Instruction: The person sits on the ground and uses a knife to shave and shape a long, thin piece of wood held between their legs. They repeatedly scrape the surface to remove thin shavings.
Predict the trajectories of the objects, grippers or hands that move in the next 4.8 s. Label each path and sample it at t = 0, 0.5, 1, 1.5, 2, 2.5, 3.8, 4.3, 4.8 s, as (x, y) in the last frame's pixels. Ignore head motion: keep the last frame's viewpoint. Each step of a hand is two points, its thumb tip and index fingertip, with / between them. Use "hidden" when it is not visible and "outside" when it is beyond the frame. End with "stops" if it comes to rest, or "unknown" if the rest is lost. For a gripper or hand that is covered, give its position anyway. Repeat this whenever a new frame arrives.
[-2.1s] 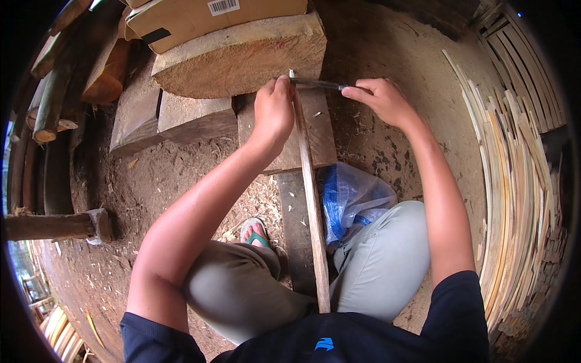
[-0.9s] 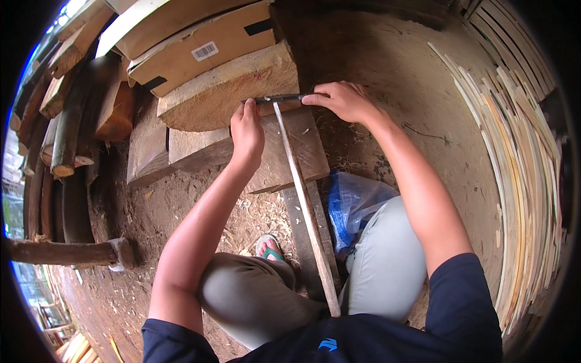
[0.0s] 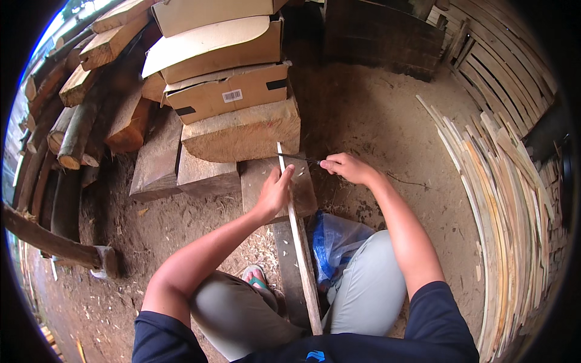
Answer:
long thin wooden stick: (298, 238) (298, 240) (295, 242) (295, 241) (296, 240) (296, 240) (296, 244) (299, 249) (298, 252)
small dark-bladed knife: (314, 162) (305, 162) (302, 162) (284, 157) (284, 153) (287, 150) (303, 157) (305, 160) (302, 151)
left hand: (290, 167)/(286, 176) (287, 169)/(289, 174) (280, 171)/(285, 176) (278, 171)/(284, 178) (277, 169)/(284, 179) (278, 169)/(285, 179) (276, 174)/(286, 175) (281, 174)/(289, 176) (275, 171)/(286, 178)
right hand: (320, 163)/(332, 171) (312, 162)/(323, 171) (310, 163)/(325, 170) (292, 157)/(308, 162) (292, 154)/(306, 158) (296, 151)/(310, 156) (311, 159)/(324, 165) (312, 160)/(331, 169) (308, 154)/(326, 163)

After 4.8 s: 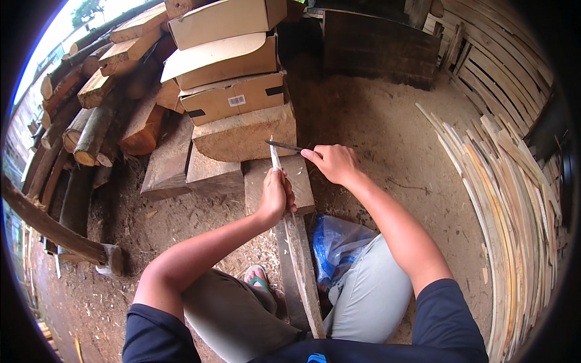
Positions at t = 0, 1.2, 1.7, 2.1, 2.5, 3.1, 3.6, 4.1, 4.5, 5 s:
small dark-bladed knife: (300, 150) (319, 144) (298, 157) (295, 157) (300, 152) (300, 151) (312, 147) (319, 151) (311, 154) (304, 154)
left hand: (275, 168)/(285, 176) (277, 165)/(281, 176) (284, 170)/(289, 181) (284, 172)/(289, 182) (283, 171)/(291, 181) (284, 171)/(292, 181) (284, 168)/(289, 180) (285, 172)/(290, 179) (288, 171)/(291, 179) (291, 172)/(295, 180)
right hand: (304, 151)/(322, 162) (327, 148)/(337, 159) (303, 159)/(323, 168) (299, 156)/(319, 162) (303, 154)/(319, 157) (304, 151)/(318, 156) (318, 148)/(332, 155) (325, 152)/(343, 160) (315, 154)/(334, 164) (309, 153)/(326, 161)

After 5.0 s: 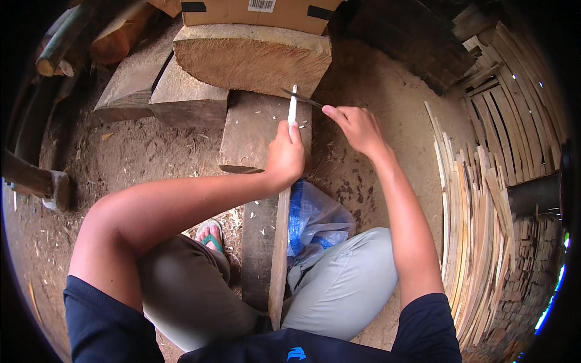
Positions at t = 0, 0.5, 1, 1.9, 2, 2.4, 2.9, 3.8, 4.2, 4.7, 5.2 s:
long thin wooden stick: (283, 208) (284, 207) (283, 205) (280, 204) (281, 204) (284, 207) (284, 211) (287, 207) (286, 204) (282, 196) (281, 201)
small dark-bladed knife: (318, 104) (328, 109) (326, 106) (313, 95) (330, 103) (360, 117) (342, 109) (318, 104) (328, 107) (314, 101) (313, 100)
right hand: (327, 106)/(339, 123) (335, 110)/(345, 126) (332, 109)/(343, 122) (323, 101)/(331, 111) (335, 106)/(344, 118) (364, 123)/(371, 135) (351, 114)/(358, 129) (327, 107)/(335, 120) (333, 109)/(343, 125) (324, 105)/(331, 119) (323, 104)/(328, 116)

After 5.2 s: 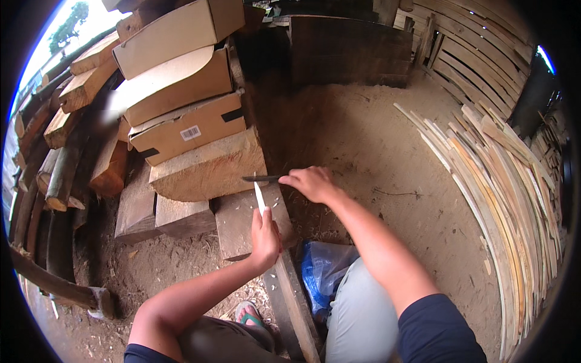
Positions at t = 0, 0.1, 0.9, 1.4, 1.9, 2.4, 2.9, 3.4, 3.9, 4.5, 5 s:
small dark-bladed knife: (275, 179) (284, 179) (282, 185) (272, 182) (266, 182) (257, 179) (294, 179) (295, 183) (279, 184) (276, 184) (273, 182)
right hand: (282, 179)/(296, 184) (290, 178)/(303, 184) (288, 185)/(305, 192) (281, 184)/(296, 188) (275, 183)/(291, 188) (267, 181)/(281, 187) (300, 181)/(315, 188) (303, 185)/(315, 190) (287, 187)/(303, 192) (280, 185)/(303, 191) (280, 183)/(300, 187)

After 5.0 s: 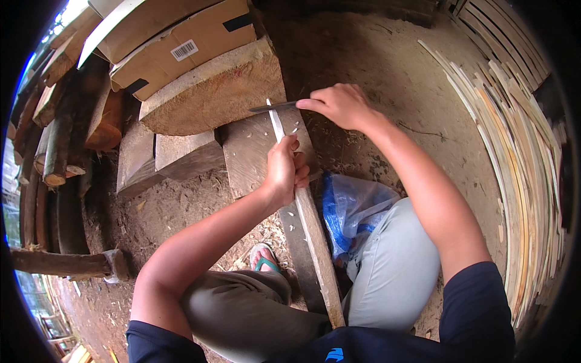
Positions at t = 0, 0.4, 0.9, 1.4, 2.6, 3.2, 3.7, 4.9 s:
small dark-bladed knife: (291, 104) (280, 105) (271, 103) (326, 99) (288, 108) (284, 105) (300, 103) (305, 104)
right hand: (300, 105)/(323, 111) (289, 105)/(312, 110) (282, 103)/(302, 107) (335, 99)/(352, 108) (295, 107)/(322, 112) (291, 107)/(316, 114) (303, 103)/(325, 110) (313, 104)/(349, 115)

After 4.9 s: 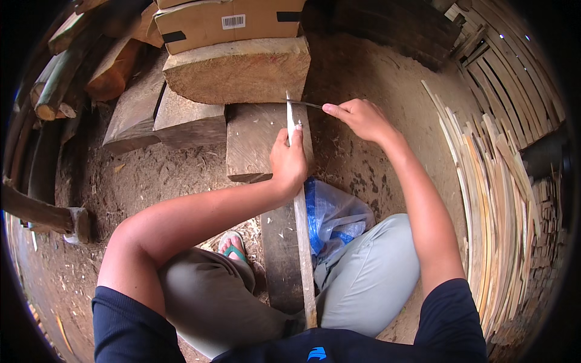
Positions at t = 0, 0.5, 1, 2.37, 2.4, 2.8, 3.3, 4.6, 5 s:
long thin wooden stick: (300, 210) (303, 209) (302, 207) (305, 212) (305, 211) (304, 210) (303, 207) (301, 211) (314, 207)
small dark-bladed knife: (318, 106) (318, 107) (311, 102) (331, 104) (330, 103) (327, 106) (305, 100) (360, 108) (335, 96)
left hand: (296, 130)/(299, 139) (300, 131)/(298, 140) (298, 131)/(296, 139) (301, 127)/(303, 141) (300, 127)/(302, 141) (299, 129)/(302, 143) (296, 130)/(299, 143) (294, 130)/(296, 145) (312, 127)/(311, 138)
right hand: (326, 107)/(353, 127) (326, 106)/(352, 124) (317, 103)/(342, 117) (340, 106)/(360, 125) (339, 107)/(360, 125) (333, 107)/(362, 123) (315, 100)/(341, 116) (364, 107)/(376, 123) (342, 98)/(367, 116)

